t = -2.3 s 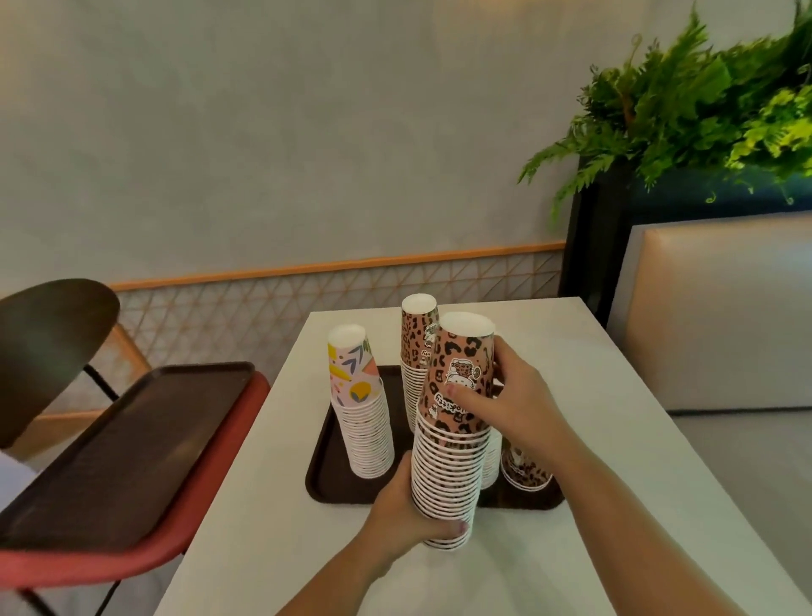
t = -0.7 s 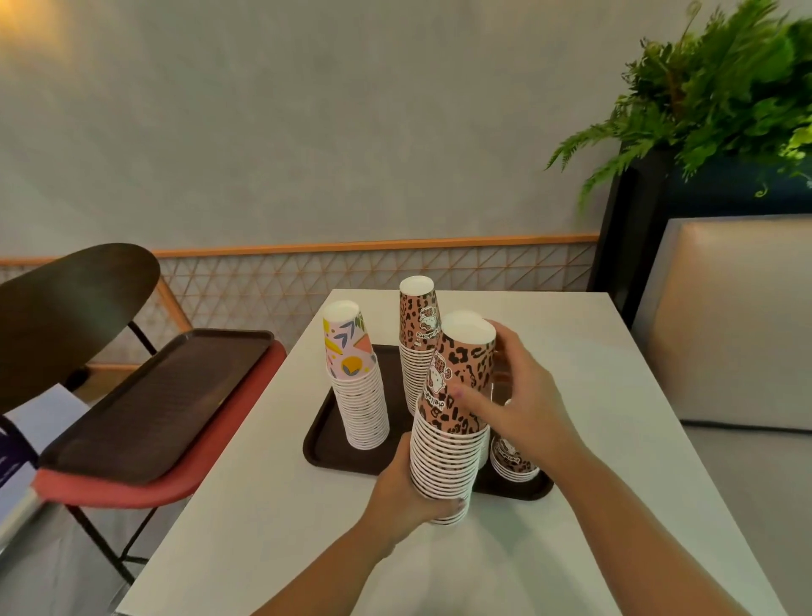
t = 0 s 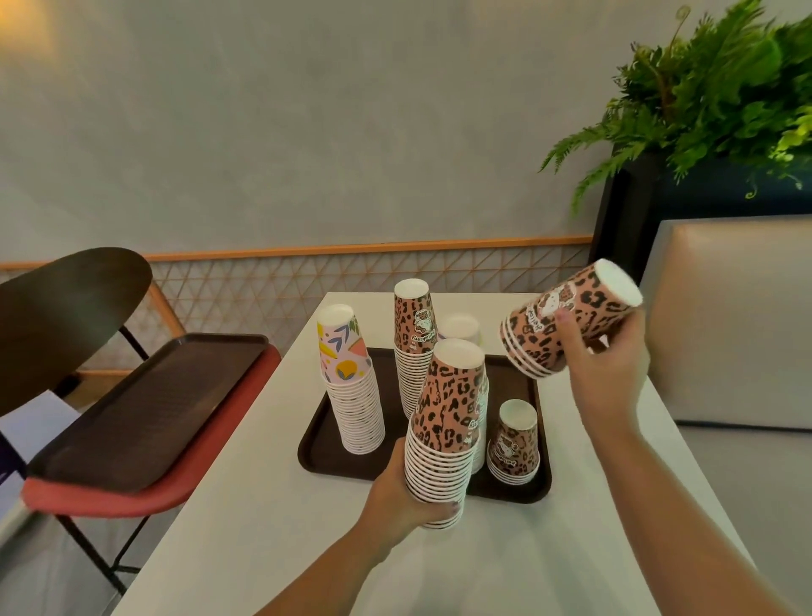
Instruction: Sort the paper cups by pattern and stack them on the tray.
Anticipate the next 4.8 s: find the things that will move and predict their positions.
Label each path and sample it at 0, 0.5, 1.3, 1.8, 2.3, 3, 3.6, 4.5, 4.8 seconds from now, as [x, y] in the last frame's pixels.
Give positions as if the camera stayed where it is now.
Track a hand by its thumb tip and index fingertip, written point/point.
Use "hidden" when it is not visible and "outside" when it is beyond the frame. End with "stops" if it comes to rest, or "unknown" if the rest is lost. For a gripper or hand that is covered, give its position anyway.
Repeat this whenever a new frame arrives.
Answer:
tall leopard-print cup stack: [445, 429] [446, 423] [451, 449] [447, 439] [451, 435] [454, 427] [454, 426] [462, 448] [458, 432]
small bunch of leopard-print cups: [570, 319] [522, 410] hidden hidden hidden hidden hidden hidden hidden
small bunch of leopard-print cups: hidden hidden [498, 359] [533, 385] hidden hidden hidden hidden hidden
small bunch of leopard-print cups: hidden hidden hidden hidden [454, 395] [563, 320] [516, 413] hidden hidden
small bunch of leopard-print cups: hidden hidden hidden hidden hidden hidden hidden [502, 360] [561, 334]
left hand: [464, 509]/[433, 437] [463, 501]/[433, 433] [469, 514]/[445, 441] [464, 513]/[436, 445] [475, 498]/[443, 425] [476, 496]/[445, 427] [473, 490]/[443, 425] [484, 495]/[457, 429] [479, 493]/[451, 429]
right hand: [554, 315]/[593, 295] [507, 390]/[550, 353] [487, 360]/[519, 322] [518, 386]/[557, 346] [439, 420]/[469, 333] [535, 330]/[580, 295] [505, 392]/[541, 346] [487, 372]/[512, 335] [535, 344]/[574, 310]

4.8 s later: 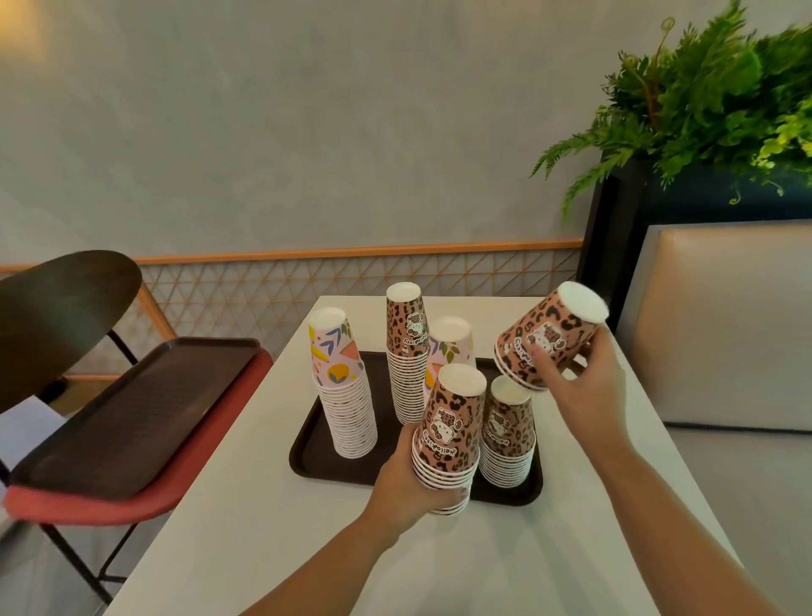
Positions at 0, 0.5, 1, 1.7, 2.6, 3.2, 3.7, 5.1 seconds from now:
tall leopard-print cup stack: [449, 434] [450, 432] [458, 471] [455, 441] [463, 447] [455, 444] [455, 438] [460, 430]
small bunch of leopard-print cups: [551, 337] [508, 404] hidden hidden hidden hidden hidden hidden
small bunch of leopard-print cups: hidden hidden [469, 412] [527, 373] hidden hidden hidden hidden
small bunch of leopard-print cups: hidden hidden hidden hidden [466, 422] [537, 340] [515, 396] hidden
left hand: [470, 496]/[443, 432] [473, 495]/[442, 427] [486, 497]/[458, 422] [474, 498]/[445, 430] [486, 496]/[457, 420] [476, 497]/[448, 430] stops
right hand: [525, 347]/[564, 313] [494, 388]/[531, 336] [456, 414]/[478, 360] [511, 376]/[545, 334] [452, 431]/[473, 365] [531, 335]/[570, 297] [493, 398]/[527, 353] [515, 337]/[559, 297]

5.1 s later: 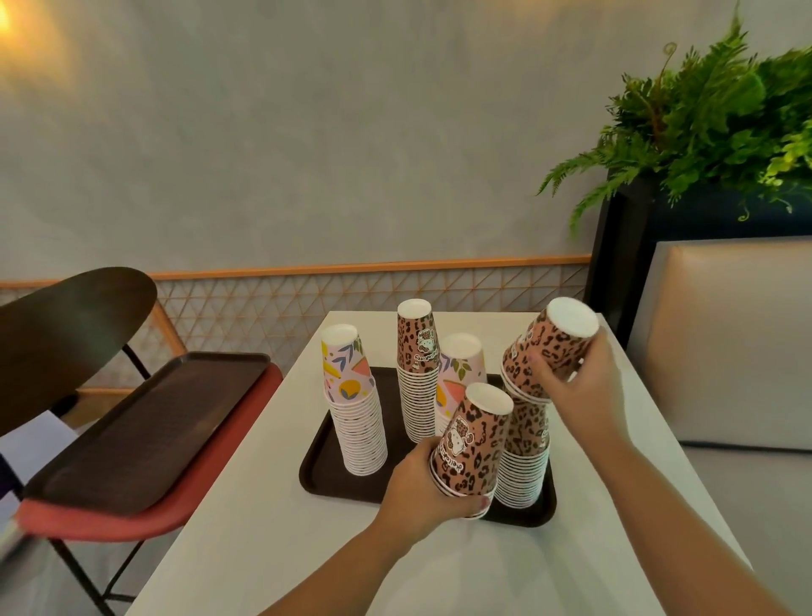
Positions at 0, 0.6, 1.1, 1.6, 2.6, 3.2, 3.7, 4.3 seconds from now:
tall leopard-print cup stack: [472, 447] [473, 428] [483, 445] [483, 428] [559, 332] hidden hidden hidden
leopard-print cup stack: [523, 455] [523, 455] [523, 455] [523, 455] [523, 455] [527, 420] [511, 409] [493, 389]
colorful fruit-and-leaf patterned cup stack: [458, 373] [458, 373] [458, 373] [458, 373] [458, 373] [477, 405] [448, 407] [403, 404]
small bunch of leopard-print cups: hidden hidden [513, 354] [528, 381] hidden hidden hidden hidden
left hand: [488, 507]/[458, 443] [499, 483]/[464, 422] [513, 486]/[476, 420] [510, 480]/[475, 421] [558, 402]/[504, 337] [496, 410]/[438, 366] [473, 413]/[432, 362] [425, 415]/[384, 359]
right hand: [527, 354]/[570, 314] [483, 412]/[500, 350] [490, 377]/[517, 322] [504, 391]/[529, 337] [545, 335]/[582, 276] [508, 399]/[532, 336] [492, 389]/[525, 327] [478, 367]/[512, 319]

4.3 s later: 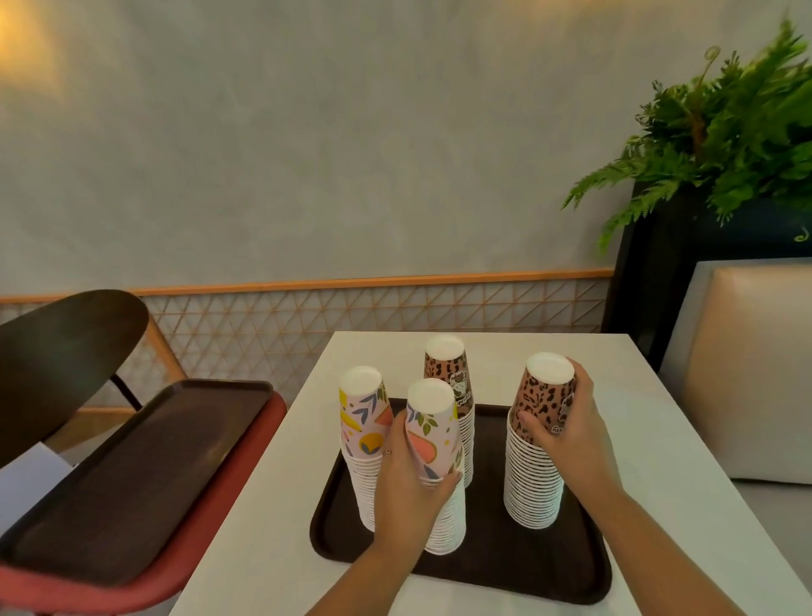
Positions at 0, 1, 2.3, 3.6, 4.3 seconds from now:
leopard-print cup stack: [538, 442] [550, 438] [546, 377] stops
leopard-print cup stack: [453, 394] [453, 394] [497, 362] [489, 375] [489, 375]
colorful yellow-and-blue patterned cup stack: [365, 445] [365, 445] [365, 445] [368, 438] [367, 372]
colorful fruit-and-leaf patterned cup stack: [436, 465] [426, 442] [426, 442] [424, 440] [413, 370]
left hand: [461, 475]/[411, 409] [483, 353]/[430, 327] [515, 337]/[474, 307] [385, 438]/[363, 395] [381, 368]/[361, 334]
right hand: [520, 416]/[559, 361] [535, 432]/[572, 370] [539, 373]/[568, 323] [406, 473]/[441, 407] [401, 394]/[429, 357]

